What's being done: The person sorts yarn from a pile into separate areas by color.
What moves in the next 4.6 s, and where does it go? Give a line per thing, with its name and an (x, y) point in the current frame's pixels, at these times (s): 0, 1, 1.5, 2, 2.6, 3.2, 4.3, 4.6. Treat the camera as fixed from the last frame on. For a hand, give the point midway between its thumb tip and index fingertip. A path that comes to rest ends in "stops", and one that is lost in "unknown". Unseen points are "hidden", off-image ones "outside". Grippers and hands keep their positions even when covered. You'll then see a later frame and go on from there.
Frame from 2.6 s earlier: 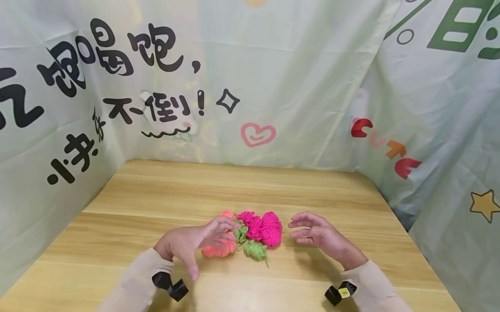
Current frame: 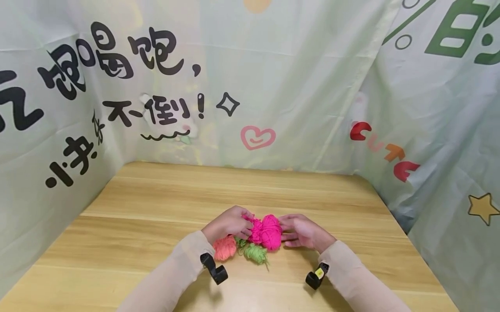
large magenta yarn ball: (271, 233) (272, 232) (274, 229) (278, 225) (283, 219) (290, 212) (305, 204) (309, 204)
left hand: (258, 224) (262, 225) (264, 225) (266, 229) (265, 235) stops
right hand: (281, 222) (275, 224) (279, 220) (282, 216) (286, 210) (295, 204) (310, 196) (314, 195)

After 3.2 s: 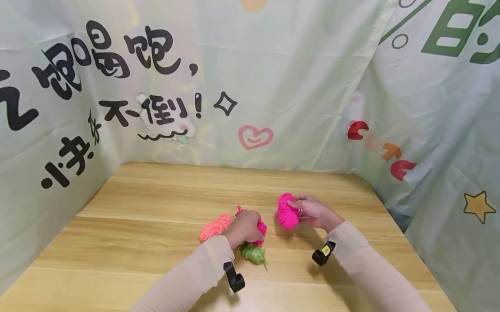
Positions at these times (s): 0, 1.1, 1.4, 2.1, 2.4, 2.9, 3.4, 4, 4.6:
large magenta yarn ball: (288, 211) (303, 203) (307, 204) (313, 201) (315, 200) (319, 200) stops
medium magenta yarn bundle: (261, 232) (263, 232) (263, 232) (264, 231) (264, 231) (265, 231) (267, 230) (269, 226) (272, 222)
left hand: (266, 235) (265, 236) (266, 235) (266, 233) (266, 234) (268, 232) (272, 227) (277, 225) (279, 221)
right hand: (292, 203) (308, 195) (311, 195) (317, 193) (319, 193) (323, 193) (327, 192) stops

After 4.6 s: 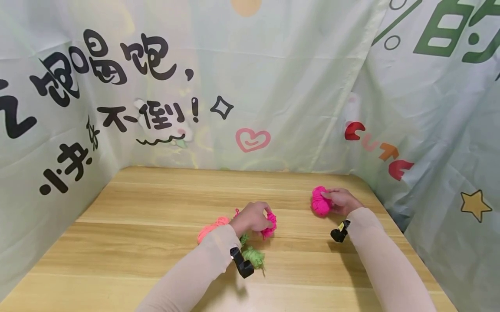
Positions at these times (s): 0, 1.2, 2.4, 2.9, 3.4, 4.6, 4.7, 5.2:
medium magenta yarn bundle: (270, 224) (279, 218) (291, 211) (292, 210) (295, 208) (299, 204) (299, 204) (307, 205)
left hand: (277, 223) (286, 214) (296, 208) (296, 205) (299, 203) (302, 201) (303, 201) (309, 202)

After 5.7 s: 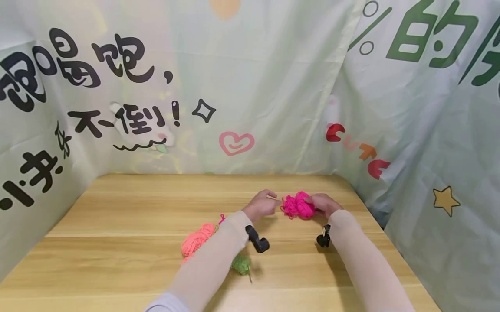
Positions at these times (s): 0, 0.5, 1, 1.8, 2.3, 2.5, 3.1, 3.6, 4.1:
left hand: (285, 201) (252, 193) (238, 198) (216, 213) (200, 225) (200, 233) (205, 244) (207, 246) (208, 248)
right hand: (310, 202) (310, 199) (313, 183) (273, 205) (254, 210) (247, 211) (237, 215) (234, 217) (231, 219)

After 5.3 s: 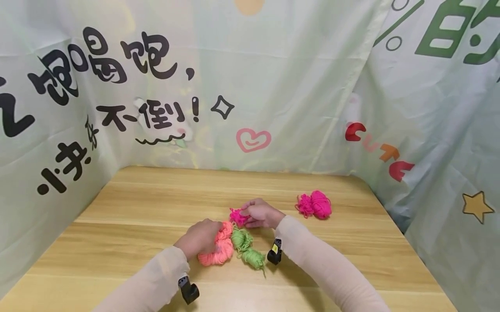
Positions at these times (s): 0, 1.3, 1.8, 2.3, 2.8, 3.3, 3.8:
small magenta yarn bundle: (239, 218) (257, 206) (264, 204) (271, 202) (277, 200) (283, 202) (288, 202)
right hand: (244, 213) (263, 203) (270, 201) (278, 199) (284, 198) (290, 198) (296, 197)

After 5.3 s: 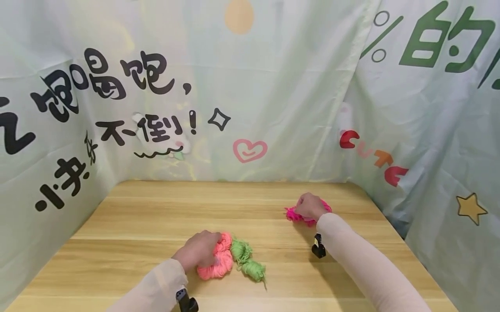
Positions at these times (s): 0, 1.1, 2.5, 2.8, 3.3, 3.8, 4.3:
left hand: (221, 255) (221, 253) (221, 256) (219, 256) (220, 252) (232, 230) (241, 231)
right hand: (303, 212) (305, 205) (285, 209) (280, 209) (275, 217) (269, 226) (263, 240)

